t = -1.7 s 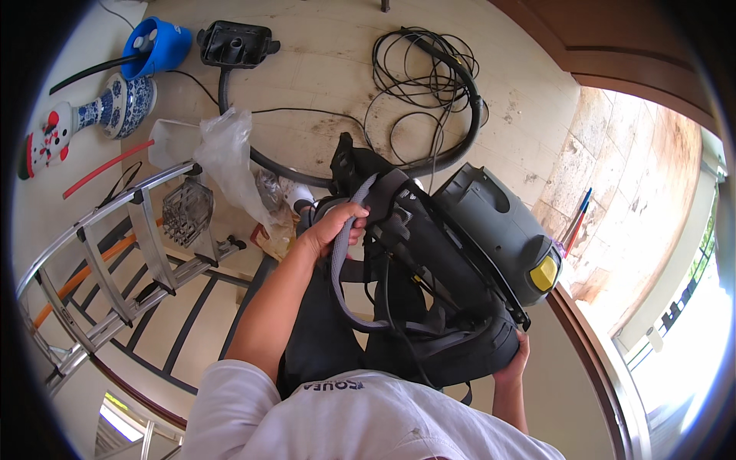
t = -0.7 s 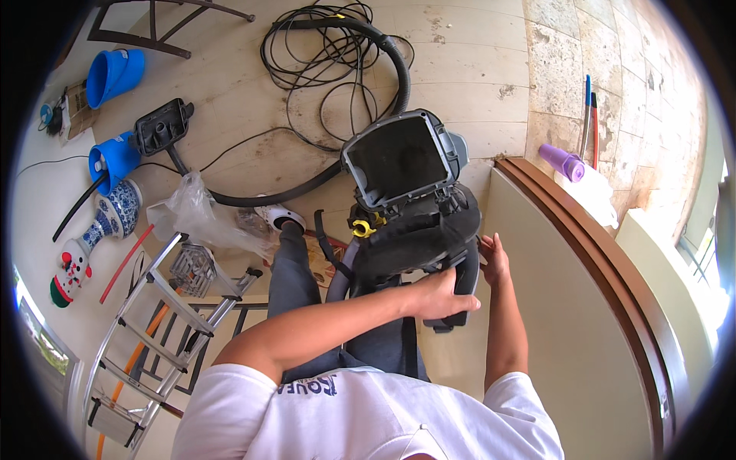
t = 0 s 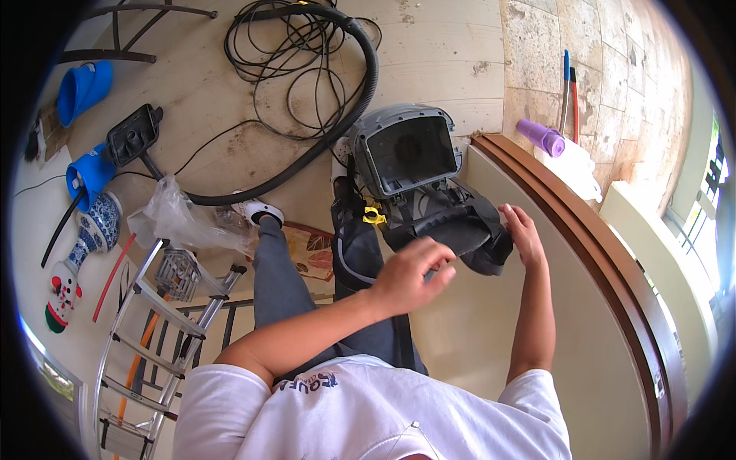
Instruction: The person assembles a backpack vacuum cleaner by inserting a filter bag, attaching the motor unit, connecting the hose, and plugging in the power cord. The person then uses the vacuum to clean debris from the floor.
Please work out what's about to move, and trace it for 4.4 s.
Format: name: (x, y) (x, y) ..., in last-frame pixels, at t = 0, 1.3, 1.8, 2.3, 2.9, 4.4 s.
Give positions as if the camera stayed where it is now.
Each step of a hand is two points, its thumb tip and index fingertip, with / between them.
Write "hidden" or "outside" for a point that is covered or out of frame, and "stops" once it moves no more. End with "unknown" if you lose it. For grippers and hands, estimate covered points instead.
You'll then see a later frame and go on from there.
left hand: (450, 274)/(449, 253) (376, 203)/(379, 206) (241, 245)/(242, 247) (262, 232)/(263, 233) (271, 233)/(273, 233) (193, 282)/(181, 293)
right hand: (506, 208)/(498, 211) (441, 233)/(454, 232) (424, 269)/(430, 267) (421, 171)/(419, 165) (420, 164)/(421, 163) (284, 193)/(292, 187)

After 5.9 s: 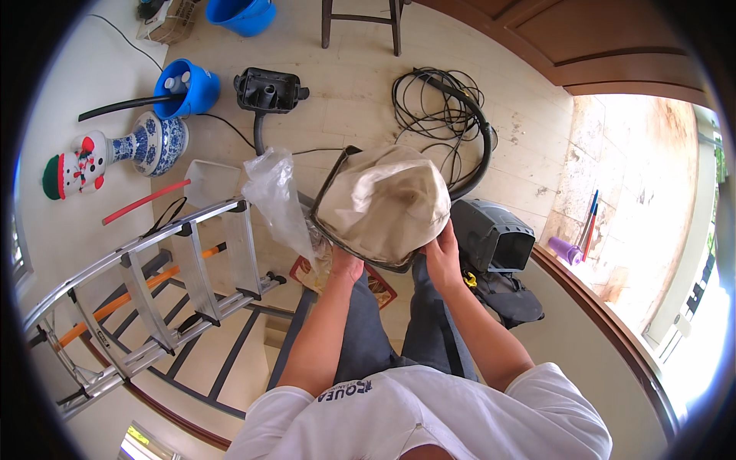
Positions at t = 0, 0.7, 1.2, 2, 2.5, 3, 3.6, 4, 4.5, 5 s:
cloth filter bag in grey basket frame: (382, 207) (386, 226) (427, 209) (413, 229) (545, 264) (549, 261) (525, 250) (522, 248) (526, 249) (532, 246)
left hand: (356, 228)/(357, 217) (400, 210)/(412, 192) (325, 198)/(327, 193) (418, 234)/(421, 219) (481, 258)/(472, 252) (494, 263)/(486, 265) (484, 248)/(475, 248) (480, 245)/(472, 246) (483, 247)/(476, 246) (491, 244)/(497, 230)
right hand: (425, 225)/(429, 209) (424, 231)/(419, 225) (460, 220)/(462, 219) (436, 234)/(445, 215) (538, 272)/(543, 259) (543, 260)/(543, 255) (521, 248)/(524, 244) (519, 253)/(521, 249) (509, 242)/(512, 234) (516, 265)/(529, 263)

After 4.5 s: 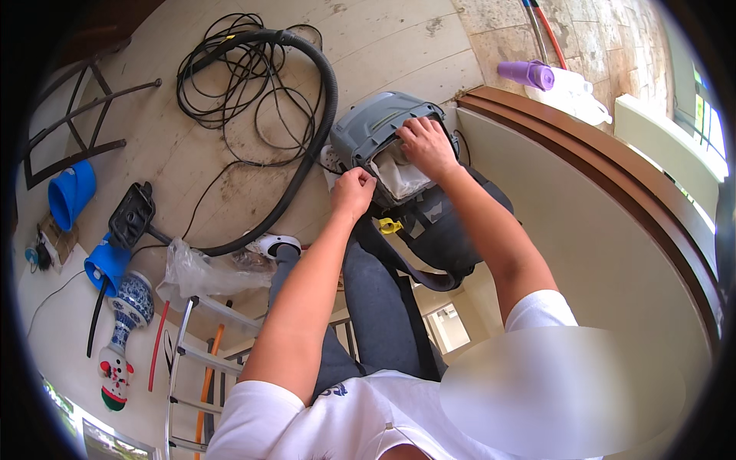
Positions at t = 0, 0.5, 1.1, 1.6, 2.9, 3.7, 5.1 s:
cloth filter bag in grey basket frame: (403, 168) (411, 158) (412, 158) (410, 169) (441, 171) (414, 159) (410, 158)
left hand: (374, 178)/(367, 182) (375, 174)/(370, 150) (380, 184)/(372, 148) (330, 211)/(323, 204) (420, 174)/(412, 164) (381, 212)/(379, 175) (371, 190)/(363, 189)
right hand: (406, 146)/(401, 133) (448, 158)/(466, 141) (436, 156)/(452, 129) (421, 141)/(415, 137) (462, 198)/(466, 202) (434, 184)/(449, 159) (458, 155)/(458, 154)

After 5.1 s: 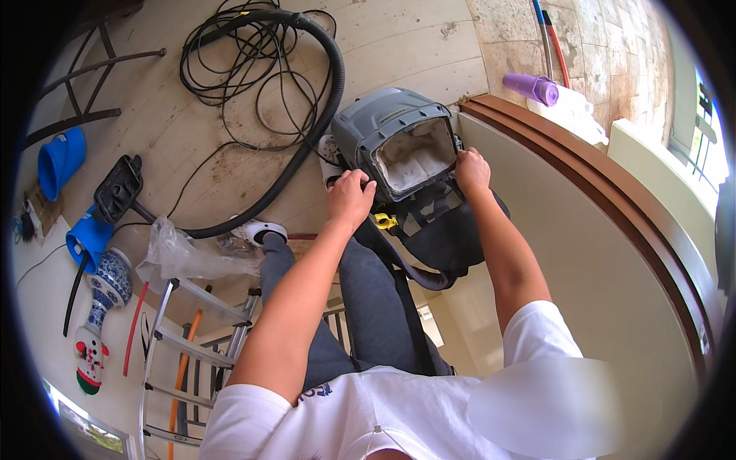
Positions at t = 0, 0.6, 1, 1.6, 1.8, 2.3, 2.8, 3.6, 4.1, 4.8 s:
black vacuum lid: (118, 187) (118, 187) (118, 187) (118, 187) (118, 187) (118, 187) (118, 187) hidden hidden (180, 185)
black ribbed vacuum hose: (297, 161) (297, 161) (297, 161) (297, 161) (297, 161) (297, 161) (297, 161) (297, 161) (289, 178) (269, 198)
left hand: (371, 184)/(363, 181) (377, 166)/(366, 165) (372, 162)/(361, 165) (353, 173)/(338, 180) (291, 205)/(283, 212) (291, 228)/(288, 234) (260, 252)/(260, 256) (199, 222)/(203, 226) (200, 225)/(206, 225) (198, 278)/(183, 275)
right hand: (459, 158)/(459, 157) (454, 151)/(458, 147) (442, 135)/(455, 121) (439, 173)/(465, 139) (436, 176)/(467, 133) (438, 174)/(445, 182) (421, 171)/(445, 165) (311, 247)/(316, 239) (314, 235)/(318, 234) (106, 235)/(128, 232)

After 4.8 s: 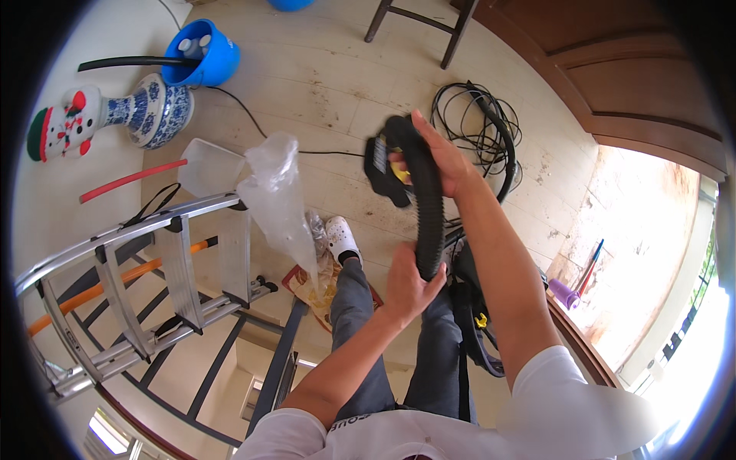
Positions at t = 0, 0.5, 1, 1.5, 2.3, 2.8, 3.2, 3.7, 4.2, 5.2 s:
black vacuum lid: (389, 163) (401, 178) (385, 152) (382, 174) (388, 162) (394, 181) (407, 204) (408, 129) (441, 114) (431, 118)
black ribbed vacuum hose: (430, 247) (442, 323) (407, 300) (408, 299) (407, 309) (410, 313) (416, 321) (424, 285) (392, 262) (401, 257)
left hand: (442, 263)/(421, 245) (428, 321)/(418, 305) (379, 296)/(370, 292) (364, 292)/(357, 292) (357, 295)/(350, 293) (358, 292)/(352, 292) (359, 286)/(353, 286) (349, 286)/(343, 287) (351, 283)/(346, 285) (349, 271)/(348, 276)
right hand: (411, 126)/(398, 149) (451, 233)/(448, 233) (413, 204)/(417, 203) (402, 205)/(408, 206) (419, 228)/(424, 229) (411, 231)/(417, 227) (432, 252)/(434, 246) (481, 186)/(475, 189) (457, 161)/(464, 166) (467, 147)/(469, 149)

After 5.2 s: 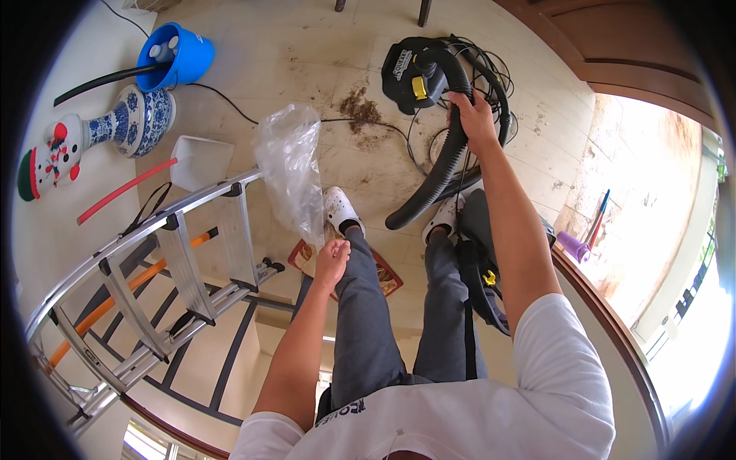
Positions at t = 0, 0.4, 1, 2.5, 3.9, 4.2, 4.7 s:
black vacuum lid: (415, 74) (399, 101) (350, 156) (354, 197) (317, 210) (326, 214) (374, 183)
black ribbed vacuum hose: (403, 219) (406, 279) (413, 344) (465, 350) (425, 347) (429, 345) (478, 324)
left hand: (348, 239)/(348, 243) (349, 94)/(381, 124) (248, 301)/(290, 253) (333, 286)/(264, 213) (262, 287)/(204, 234) (283, 285)/(225, 238) (350, 230)/(294, 183)
right hand: (452, 97)/(455, 99) (383, 282)/(412, 220) (443, 218)/(405, 233) (360, 275)/(345, 254) (312, 240)/(328, 166) (326, 228)/(325, 166) (343, 307)/(362, 243)

